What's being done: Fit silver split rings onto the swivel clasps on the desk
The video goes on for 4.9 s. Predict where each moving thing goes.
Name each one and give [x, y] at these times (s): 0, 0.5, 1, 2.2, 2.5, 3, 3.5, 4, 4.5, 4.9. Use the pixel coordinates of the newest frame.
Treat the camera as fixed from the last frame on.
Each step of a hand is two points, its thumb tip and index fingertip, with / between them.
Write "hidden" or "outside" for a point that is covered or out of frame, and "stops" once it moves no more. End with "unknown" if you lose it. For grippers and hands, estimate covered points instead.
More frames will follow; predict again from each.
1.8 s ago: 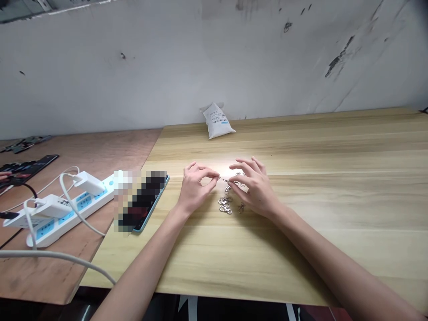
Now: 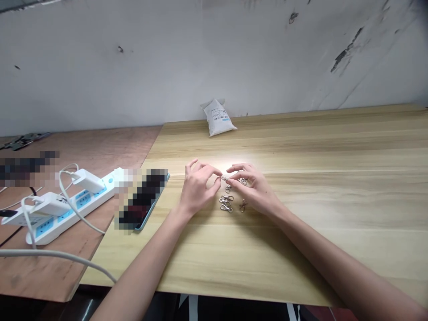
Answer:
right hand: [228, 180]/[227, 186] [231, 179]/[230, 185] [230, 180]/[231, 185] [231, 177]/[229, 183] [230, 178]/[229, 184] [233, 176]/[232, 185] [234, 176]/[232, 184] [234, 174]/[232, 184] [235, 174]/[233, 183] [233, 178]/[232, 183]

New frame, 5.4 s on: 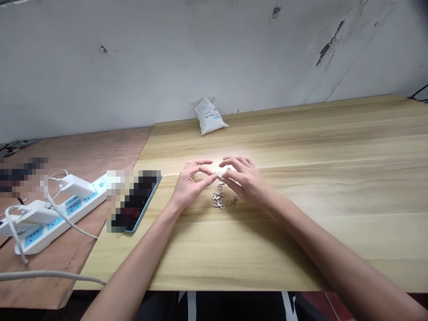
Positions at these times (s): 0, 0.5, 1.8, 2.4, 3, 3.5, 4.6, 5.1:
silver swivel clasp: [219, 195] [219, 195] [219, 195] [217, 194] [218, 185] [218, 179] stops
left hand: [215, 176]/[213, 176] [214, 174]/[218, 168] [195, 174]/[195, 173] [200, 177]/[201, 178] [207, 176]/[213, 176] [212, 181]/[211, 182] [212, 180]/[211, 183] [216, 179]/[215, 180]
right hand: [223, 178]/[223, 184] [223, 175]/[220, 183] [227, 176]/[225, 175] [221, 193]/[221, 193] [224, 181]/[222, 186] [224, 176]/[223, 180] [225, 176]/[224, 178] [218, 179]/[217, 182]

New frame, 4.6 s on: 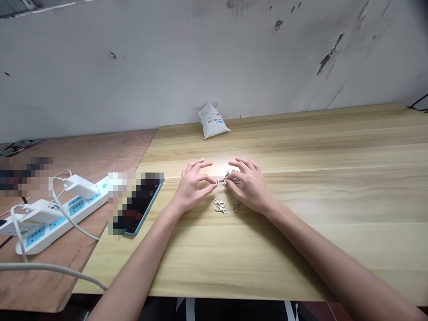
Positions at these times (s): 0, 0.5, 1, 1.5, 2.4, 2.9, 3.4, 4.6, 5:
silver swivel clasp: [219, 202] [219, 202] [219, 202] [219, 202] [218, 200] [223, 194] [228, 188] [225, 184] [223, 183]
silver split ring: hidden hidden hidden [195, 182] [203, 177] [211, 179] hidden [219, 185] [219, 184]
left hand: [215, 184]/[214, 187] [219, 183]/[218, 185] [219, 182]/[218, 182] [195, 172]/[195, 165] [204, 180]/[207, 176] [210, 181]/[209, 178] [211, 178]/[211, 181] [216, 187]/[216, 188] [218, 186]/[216, 189]
right hand: [228, 180]/[227, 182] [221, 184]/[220, 187] [222, 183]/[219, 185] [230, 175]/[226, 177] [219, 194]/[222, 202] [223, 190]/[225, 198] [232, 200]/[231, 204] [229, 183]/[230, 186] [225, 184]/[226, 186]

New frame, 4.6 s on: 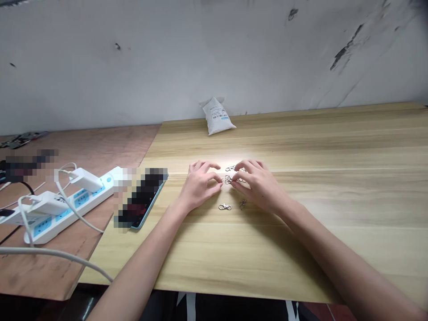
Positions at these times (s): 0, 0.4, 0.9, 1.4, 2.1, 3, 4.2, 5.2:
silver swivel clasp: [225, 207] [225, 207] [225, 207] [225, 207] [225, 207] [225, 207] [224, 202] [229, 185]
left hand: [220, 183]/[220, 185] [222, 183]/[220, 185] [222, 182]/[221, 183] [222, 182]/[220, 184] [223, 181]/[221, 183] [224, 180]/[223, 182] [198, 175]/[196, 178] [199, 177]/[198, 180]
right hand: [233, 180]/[234, 183] [230, 181]/[231, 183] [231, 182]/[233, 183] [231, 181]/[233, 183] [232, 179]/[231, 178] [228, 180]/[227, 183] [227, 195]/[228, 203] [230, 183]/[231, 189]

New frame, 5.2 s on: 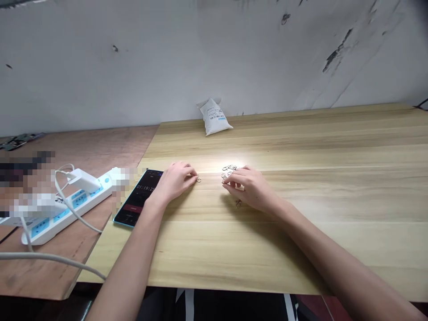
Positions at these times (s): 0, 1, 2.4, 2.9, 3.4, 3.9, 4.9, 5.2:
silver swivel clasp: [225, 184] [223, 176] [222, 180] [220, 183] [224, 178] [220, 193] stops
silver swivel clasp: [238, 202] [238, 202] [238, 202] [238, 202] [238, 202] [238, 202] [237, 197] [234, 191]
silver split ring: [199, 180] [219, 178] [220, 180] [219, 182] [220, 178] [218, 194] [214, 193] [214, 193]
left hand: [196, 176]/[195, 180] [218, 182]/[217, 182] [221, 180]/[220, 178] [220, 180]/[219, 182] [214, 177]/[215, 178] [201, 180]/[202, 182] [203, 175]/[208, 174] [209, 176]/[213, 177]
right hand: [226, 182]/[227, 188] [226, 178]/[224, 179] [223, 181]/[219, 181] [221, 183]/[219, 184] [224, 177]/[226, 184] [222, 191]/[218, 190] [250, 202]/[250, 203] [238, 195]/[243, 200]

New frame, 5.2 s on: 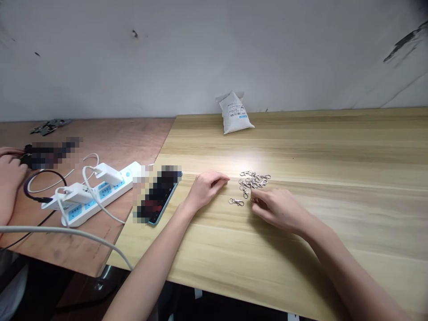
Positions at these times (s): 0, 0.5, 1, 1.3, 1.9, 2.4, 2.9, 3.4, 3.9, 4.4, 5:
silver swivel clasp: [253, 200] [244, 190] [243, 186] [243, 185] [241, 187] stops
silver split ring: hidden hidden [232, 182] [237, 186] [239, 189] [241, 188] [240, 187] stops
left hand: [227, 181]/[231, 182] [223, 177]/[229, 175] [232, 184]/[229, 185] [237, 187]/[231, 186] [242, 190]/[235, 190] [244, 189]/[240, 185] [244, 185]/[239, 183] [241, 186]/[237, 185] [241, 185]/[234, 187] [240, 187]/[240, 188] [236, 184]/[238, 185]
right hand: [256, 204]/[262, 210] [246, 193]/[243, 195] [247, 186]/[243, 188] [247, 185]/[243, 185] [244, 187]/[241, 186] [246, 188]/[239, 181] [241, 189]/[235, 188] [242, 189]/[235, 188] [243, 187]/[240, 195] [244, 186]/[241, 188] [243, 187]/[239, 189]

